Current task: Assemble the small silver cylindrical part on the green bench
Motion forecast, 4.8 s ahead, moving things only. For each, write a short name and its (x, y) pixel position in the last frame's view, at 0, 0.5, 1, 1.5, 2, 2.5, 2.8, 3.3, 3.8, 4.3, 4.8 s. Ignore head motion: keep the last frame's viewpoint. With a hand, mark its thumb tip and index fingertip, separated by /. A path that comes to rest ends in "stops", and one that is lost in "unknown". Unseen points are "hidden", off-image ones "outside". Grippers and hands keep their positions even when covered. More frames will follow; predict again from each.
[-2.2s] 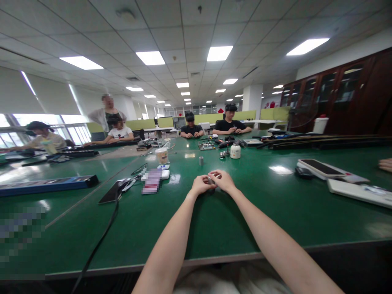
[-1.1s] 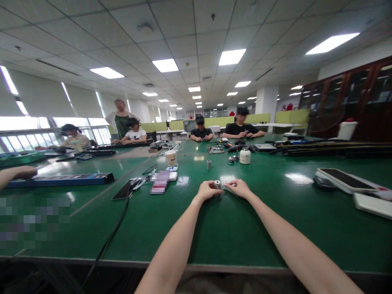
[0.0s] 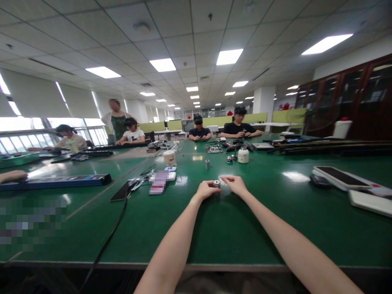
right hand: (221, 179)/(220, 180) (216, 179)/(214, 180) (217, 179)/(216, 182) (225, 180)/(226, 181) (225, 183)/(222, 180) (218, 181)/(216, 180) (218, 181)/(217, 179) (226, 184)/(225, 181) (220, 178)/(218, 175) (218, 178)/(220, 172) (220, 179)/(220, 172)

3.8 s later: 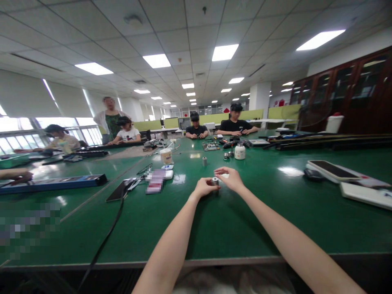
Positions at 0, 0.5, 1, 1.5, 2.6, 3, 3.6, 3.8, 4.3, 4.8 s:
right hand: (217, 175)/(215, 172) (215, 175)/(216, 168) (216, 176)/(216, 169) (224, 185)/(222, 180) (216, 178)/(213, 175) (216, 177)/(216, 174) (216, 176)/(215, 173) (219, 172)/(219, 170) (223, 184)/(222, 180) (219, 175)/(219, 174)

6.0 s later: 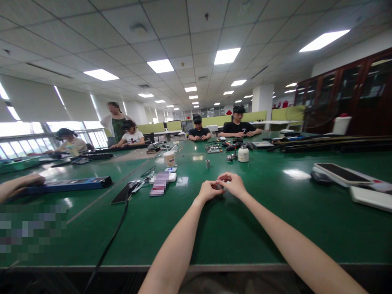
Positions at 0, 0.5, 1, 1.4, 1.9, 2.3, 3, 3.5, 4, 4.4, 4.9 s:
right hand: (218, 181)/(218, 179) (219, 182)/(217, 179) (225, 181)/(225, 179) (228, 187)/(226, 185) (221, 180)/(218, 178) (219, 181)/(217, 179) (220, 180)/(217, 179) (219, 180)/(218, 178) (223, 178)/(222, 176) (228, 188)/(225, 185) (220, 179)/(218, 177)

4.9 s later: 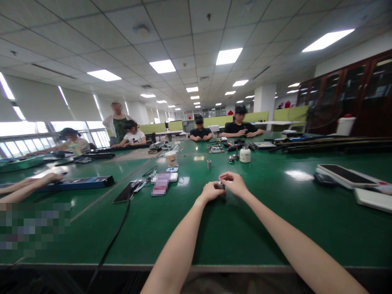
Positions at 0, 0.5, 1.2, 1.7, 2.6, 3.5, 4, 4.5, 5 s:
right hand: (221, 179)/(220, 178) (221, 182)/(221, 179) (227, 182)/(227, 179) (230, 188)/(228, 184) (220, 182)/(219, 180) (221, 182)/(219, 179) (221, 182)/(221, 179) (221, 182)/(220, 180) (225, 177)/(227, 178)

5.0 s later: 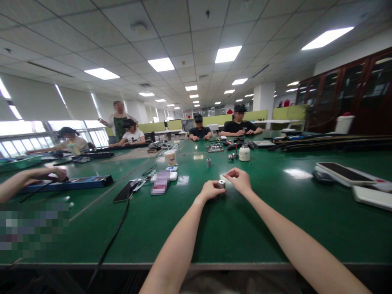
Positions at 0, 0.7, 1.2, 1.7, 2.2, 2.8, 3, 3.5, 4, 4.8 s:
right hand: (224, 176)/(227, 177) (230, 187)/(227, 185) (220, 180)/(219, 179) (221, 180)/(220, 180) (220, 180)/(219, 176) (229, 187)/(228, 184) (229, 188)/(227, 184) (221, 177)/(220, 176) (221, 180)/(219, 179) (219, 181)/(218, 178)

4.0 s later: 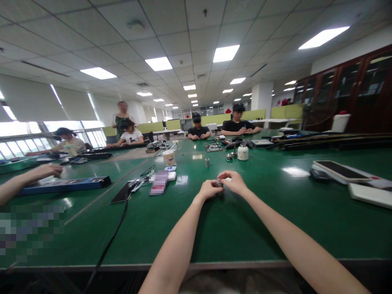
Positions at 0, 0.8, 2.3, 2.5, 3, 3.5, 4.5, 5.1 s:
right hand: (220, 179)/(218, 178) (218, 180)/(217, 177) (226, 183)/(225, 179) (226, 188)/(224, 183) (229, 186)/(226, 182) (222, 175)/(222, 172) (219, 178)/(215, 173) (219, 176)/(219, 173)

